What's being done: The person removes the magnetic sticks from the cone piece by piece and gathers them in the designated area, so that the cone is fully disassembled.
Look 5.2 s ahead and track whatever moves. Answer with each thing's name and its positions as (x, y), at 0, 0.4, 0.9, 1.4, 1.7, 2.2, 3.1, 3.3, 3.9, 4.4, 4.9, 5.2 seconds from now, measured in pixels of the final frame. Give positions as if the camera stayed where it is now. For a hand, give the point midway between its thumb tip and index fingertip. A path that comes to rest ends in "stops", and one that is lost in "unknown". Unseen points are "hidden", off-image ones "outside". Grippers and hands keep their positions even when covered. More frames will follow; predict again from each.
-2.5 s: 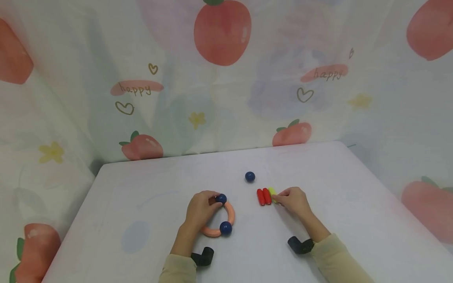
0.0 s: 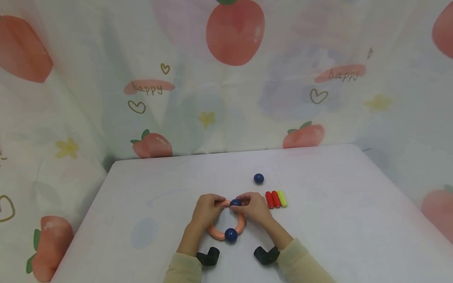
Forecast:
blue magnetic ball: (236, 204) (237, 207) (239, 207) (240, 208) (239, 207) (242, 208) (246, 204) (250, 198) (269, 180) stops
blue magnetic ball: hidden hidden hidden hidden (206, 212) (204, 202) (204, 198) stops
curved peach magnetic stick: (215, 233) (215, 235) (213, 234) (215, 235) (205, 224) (204, 218) (201, 211) stops
curved peach magnetic stick: (225, 204) (224, 204) (223, 202) (221, 202) (219, 202) (218, 195) stops
left hand: (234, 201) (233, 202) (231, 201) (238, 204) (246, 224) stops
right hand: (242, 202) (243, 205) (245, 205) (246, 204) (246, 205) (248, 205) (251, 202) (256, 196) (275, 178) stops

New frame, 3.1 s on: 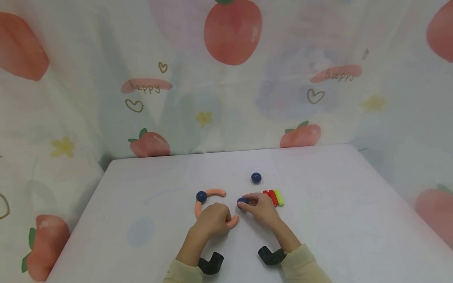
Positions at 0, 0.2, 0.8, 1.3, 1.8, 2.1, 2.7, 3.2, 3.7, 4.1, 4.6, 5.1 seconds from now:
blue magnetic ball: (243, 203) (247, 197) (266, 179) (269, 177) stops
left hand: (238, 222) (239, 222) (240, 222) (239, 223) (240, 223) (240, 223) (240, 222) (239, 221) (238, 222) (237, 220) (225, 215) (225, 218)
right hand: (248, 201) (253, 195) (272, 177) (276, 174) (273, 175) (272, 175) (271, 175) (270, 174) (269, 172) (250, 186) (234, 214) (229, 224)

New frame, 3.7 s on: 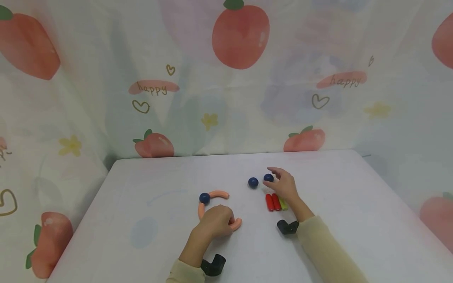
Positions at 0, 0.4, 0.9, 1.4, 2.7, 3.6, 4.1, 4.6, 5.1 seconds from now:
curved peach magnetic stick: (235, 226) (235, 225) (228, 227) (228, 227) (244, 233) (284, 240) (299, 218) (302, 212) (301, 211)
left hand: (242, 224) (240, 222) (228, 217) stops
right hand: (273, 175) (253, 189) (237, 216) (233, 227) (249, 234) (289, 240) (302, 219) (311, 199) (311, 209)

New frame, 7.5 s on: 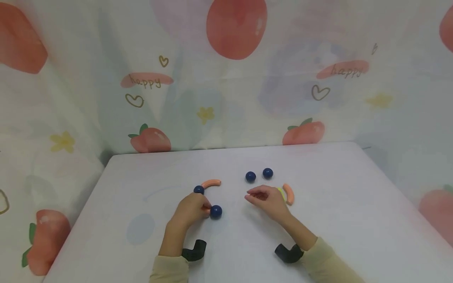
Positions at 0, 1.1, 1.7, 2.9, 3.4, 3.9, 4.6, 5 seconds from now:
blue magnetic ball: (216, 211) (229, 205) (262, 169) (278, 170) stops
blue magnetic ball: (199, 190) (199, 194) (199, 194) (199, 194) (200, 195) (202, 198) (202, 199) (206, 203)
curved peach magnetic stick: (207, 211) (214, 215) (214, 216) (214, 215) (214, 214) (212, 213) (211, 213) (222, 210)
left hand: (221, 210) (227, 212) (226, 213) (226, 213) (226, 213) (223, 200) (210, 197) (216, 201)
right hand: (255, 195) (235, 204) (267, 169) (284, 169) (285, 170) (289, 170) (260, 195) (254, 199)

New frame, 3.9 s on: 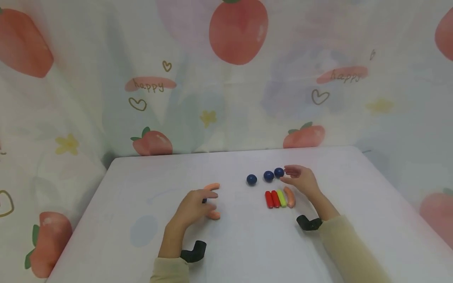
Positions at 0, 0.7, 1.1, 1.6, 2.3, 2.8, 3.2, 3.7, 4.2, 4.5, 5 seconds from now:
blue magnetic ball: (204, 200) (203, 201) (208, 205) (218, 207) (227, 211) (227, 214) stops
curved peach magnetic stick: (214, 215) (213, 215) (223, 212) (234, 208) (239, 207) (239, 206) (240, 206) (246, 214) (280, 236) (294, 238) (309, 227)
left hand: (224, 202) (211, 199) (218, 203) (227, 206) (235, 213) (236, 215) stops
right hand: (290, 173) (261, 197) (255, 202) (255, 204) (249, 198) (248, 198) (248, 199) (252, 205) (283, 230) (299, 232) (316, 223)

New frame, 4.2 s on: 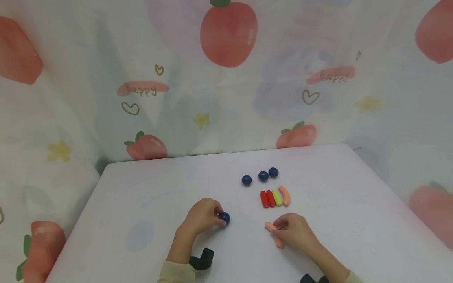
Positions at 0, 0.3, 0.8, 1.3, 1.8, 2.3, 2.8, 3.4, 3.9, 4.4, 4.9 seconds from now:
blue magnetic ball: (224, 219) (224, 218) (224, 218) (224, 218) (224, 218) (224, 217) (226, 215) (225, 214) (226, 214) (226, 214) (236, 198)
curved peach magnetic stick: (276, 234) (290, 235) (304, 224) (303, 203) (295, 195) stops
left hand: (232, 219) (232, 219) (233, 219) (232, 218) (232, 218) (232, 218) (232, 215) (224, 214) stops
right hand: (279, 228) (294, 229) (311, 220) (311, 201) (302, 190) (299, 190) (300, 185) (256, 196) (234, 209) (232, 213) (243, 197)

